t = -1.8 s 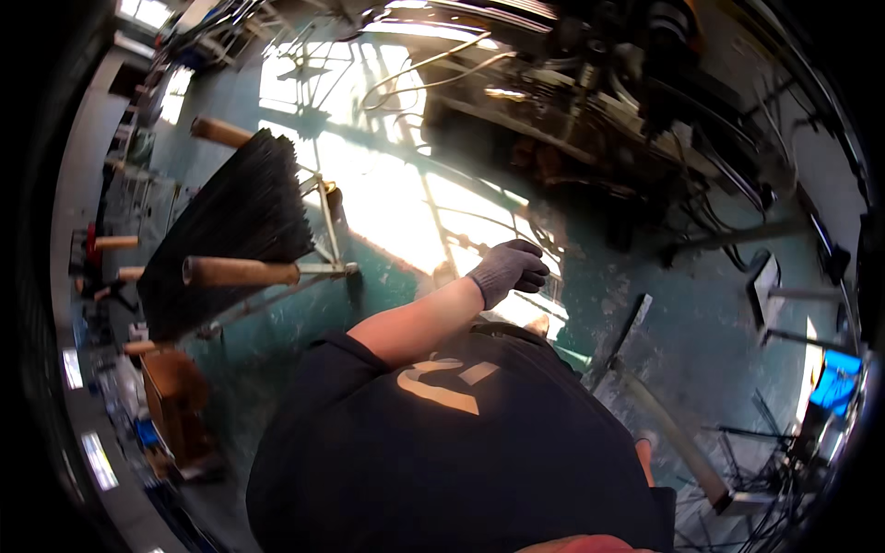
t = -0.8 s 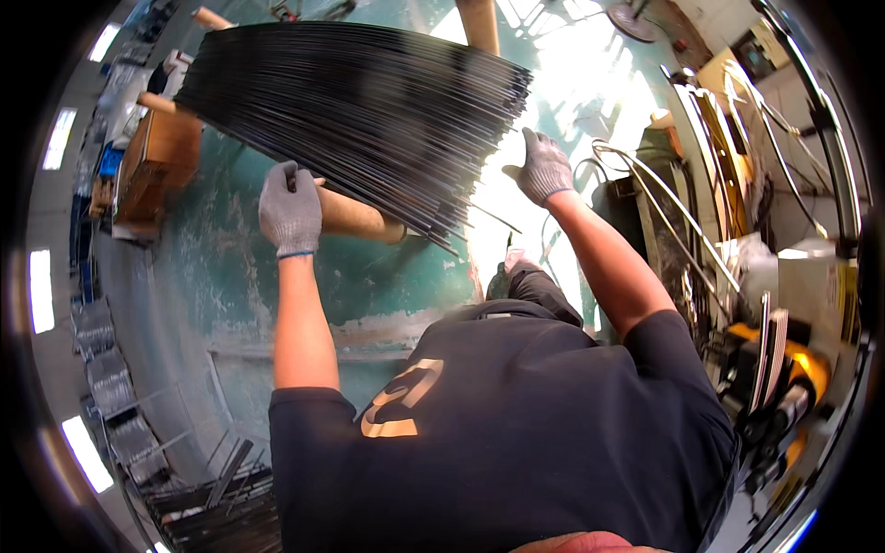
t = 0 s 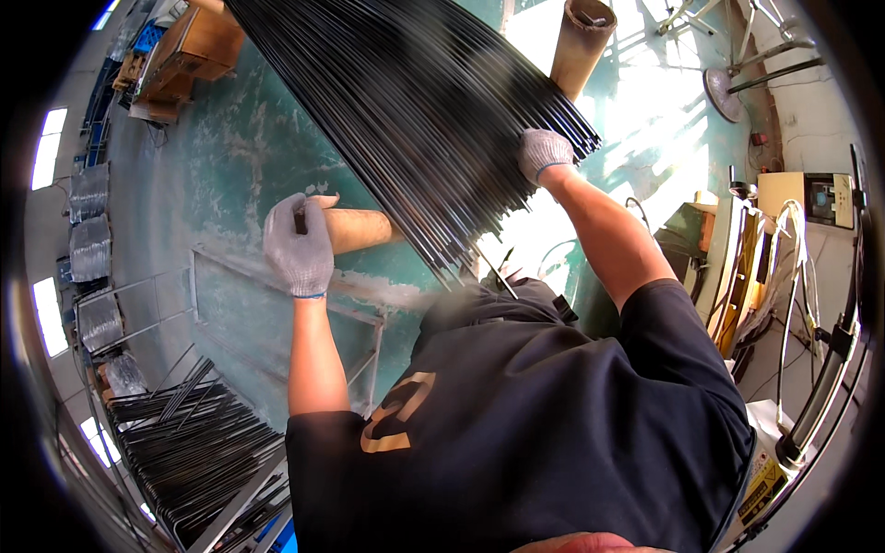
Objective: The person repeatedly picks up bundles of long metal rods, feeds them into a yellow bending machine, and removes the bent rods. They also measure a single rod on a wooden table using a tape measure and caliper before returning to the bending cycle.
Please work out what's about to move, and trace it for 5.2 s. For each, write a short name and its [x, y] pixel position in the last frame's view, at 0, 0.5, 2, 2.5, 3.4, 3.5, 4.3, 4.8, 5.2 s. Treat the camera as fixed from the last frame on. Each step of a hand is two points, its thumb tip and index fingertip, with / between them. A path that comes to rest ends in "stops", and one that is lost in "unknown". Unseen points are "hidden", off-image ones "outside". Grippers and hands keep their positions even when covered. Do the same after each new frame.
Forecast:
bundle of long black metal rods: hidden [428, 88] [564, 306] [634, 388] [648, 433] [647, 431] [656, 442] [655, 439] [663, 434]
left hand: [310, 203]/[314, 199] [323, 223]/[323, 216] [628, 365]/[642, 354] [742, 388]/[749, 382] [719, 415]/[715, 418] [722, 415]/[718, 415] [747, 375]/[744, 377] [729, 411]/[725, 415] [735, 404]/[729, 412]
right hand: [528, 149]/[532, 148] [495, 168]/[518, 184] [566, 491]/[577, 482] [588, 534]/[589, 528] [630, 536]/[635, 527] [631, 527]/[630, 521] [599, 524]/[597, 516] [595, 504]/[593, 495] [587, 482]/[581, 478]

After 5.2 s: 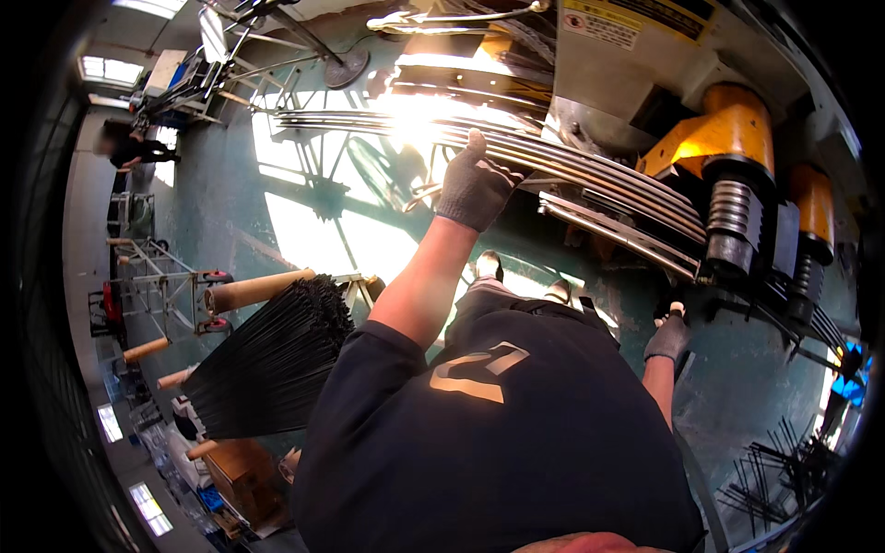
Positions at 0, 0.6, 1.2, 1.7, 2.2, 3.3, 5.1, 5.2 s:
bundle of long black metal rods: [622, 187] [557, 155] [552, 151] [621, 175] [628, 186] [638, 188] [743, 221] [741, 220]
left hand: [472, 132]/[502, 128] [263, 123]/[284, 118] [275, 104]/[298, 102] [276, 97]/[303, 97] [252, 109]/[277, 108] [448, 243]/[445, 245] unknown
right hand: [678, 302]/[671, 309] [606, 357]/[599, 368] [602, 344]/[592, 355] [596, 362]/[592, 369] [593, 348]/[593, 352] [587, 358]/[586, 363] [769, 253]/[772, 238] [770, 251]/[771, 236]

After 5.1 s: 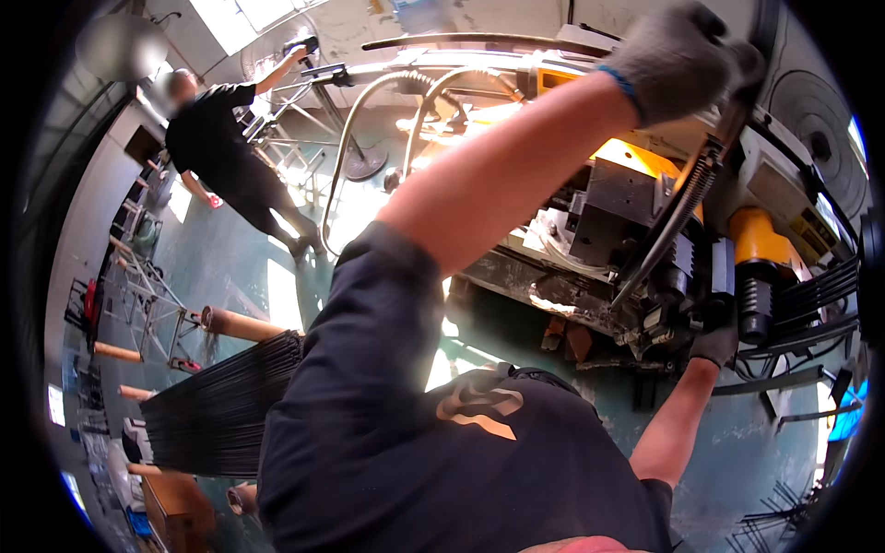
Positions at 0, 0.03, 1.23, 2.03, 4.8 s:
bundle of long black metal rods: [698, 290] [698, 290] [668, 281] [674, 273] hidden
left hand: [729, 42]/[699, 29] [742, 55]/[714, 40] [786, 107]/[774, 81] [738, 140]/[719, 113] [657, 543]/[656, 536]
right hand: [723, 306]/[725, 293] [724, 304]/[725, 292] [719, 291]/[730, 286] [713, 293]/[704, 291] [739, 514]/[745, 512]

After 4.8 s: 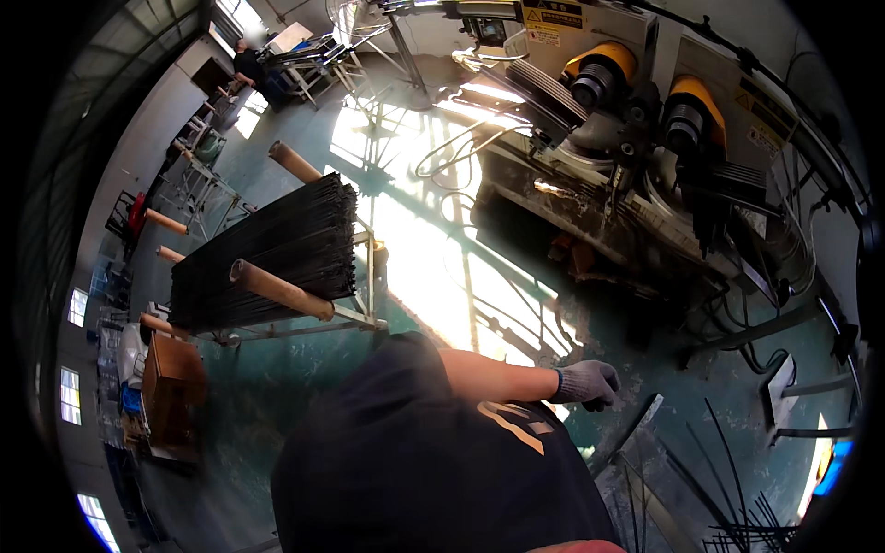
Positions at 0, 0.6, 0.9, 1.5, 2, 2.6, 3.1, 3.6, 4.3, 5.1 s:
bundle of long black metal rods: hidden hidden hidden hidden hidden hidden hidden [262, 232] [294, 239] [369, 183]
left hand: [614, 398]/[614, 392] [419, 260]/[419, 253] [260, 227]/[256, 223] [242, 261]/[242, 266] [241, 267]/[241, 269] [241, 266]/[242, 269] [240, 262]/[241, 266] [264, 239]/[264, 237] [297, 232]/[300, 230] [321, 156]/[323, 154]
right hand: [722, 450]/[729, 456] [553, 381]/[563, 384] [513, 263]/[523, 260] [338, 220]/[334, 204] [327, 213]/[329, 212] [329, 212]/[331, 209] [330, 216]/[337, 213] [304, 211]/[316, 213] [410, 212]/[420, 203] [582, 264]/[586, 266]

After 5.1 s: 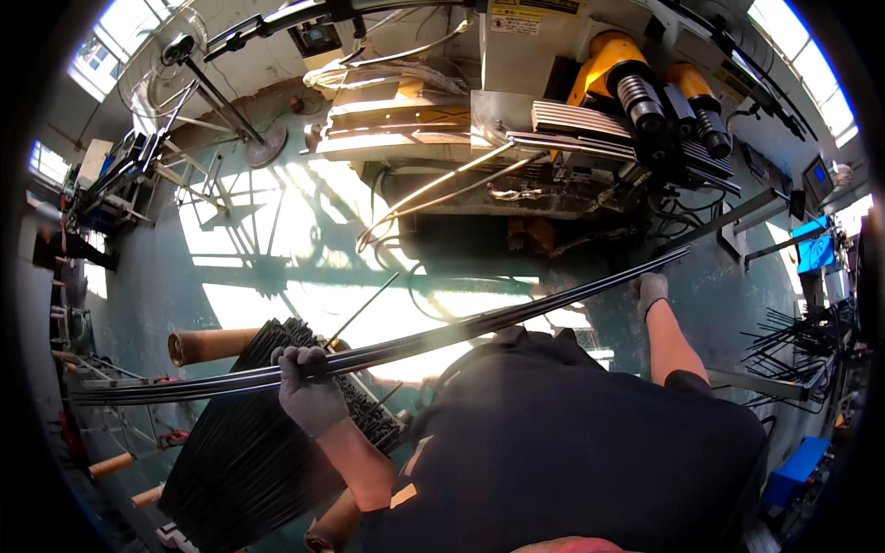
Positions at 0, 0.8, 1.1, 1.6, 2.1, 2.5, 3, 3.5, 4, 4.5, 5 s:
bundle of long black metal rods: [394, 350] [565, 165] [568, 135] [581, 130] [581, 129] [575, 131] [571, 135] [522, 125] [479, 138] [460, 122] [472, 122]
left hand: [280, 359]/[279, 352] [342, 123]/[357, 122] [375, 114]/[389, 114] [417, 106]/[426, 106] [462, 101]/[470, 99] [414, 110]/[418, 109] [499, 130]/[493, 114] [355, 129]/[380, 120] [221, 147]/[242, 151] [249, 127]/[265, 130] [249, 123]/[268, 129]
right hand: [637, 276]/[636, 273] [697, 195]/[692, 198] [686, 151]/[681, 143] [678, 148]/[666, 146] [670, 147]/[657, 144] [674, 167]/[668, 162] [652, 175]/[663, 165] [656, 219]/[657, 218] [609, 280]/[601, 289] [596, 268]/[592, 277] [581, 259]/[580, 269]

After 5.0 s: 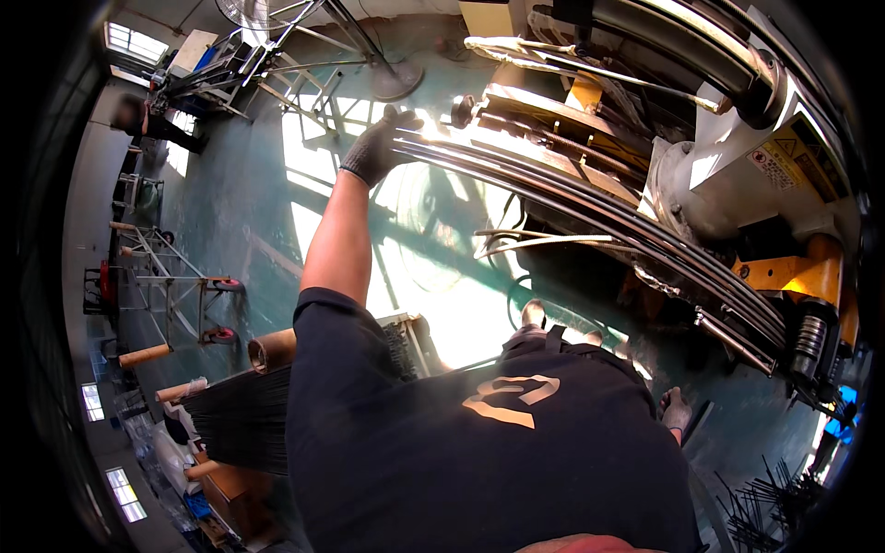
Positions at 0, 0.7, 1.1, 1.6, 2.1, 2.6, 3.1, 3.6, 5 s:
bundle of long black metal rods: [671, 242] [709, 278] [715, 285] [762, 315] [762, 315] [762, 315] [778, 320] [789, 318] [764, 302]
left hand: [392, 111]/[416, 117] [377, 109]/[403, 116] [387, 112]/[413, 119] [385, 201]/[407, 202] [549, 244]/[561, 253] [575, 250]/[583, 258] [581, 183]/[612, 179] [771, 73]/[751, 60] unknown
right hand: [677, 387]/[670, 395] [667, 397]/[661, 407] [659, 398]/[653, 408] [671, 377]/[670, 376] [686, 367]/[685, 366] [659, 420]/[656, 424] [779, 381]/[778, 373] [808, 364]/[806, 353] [812, 340]/[811, 331]

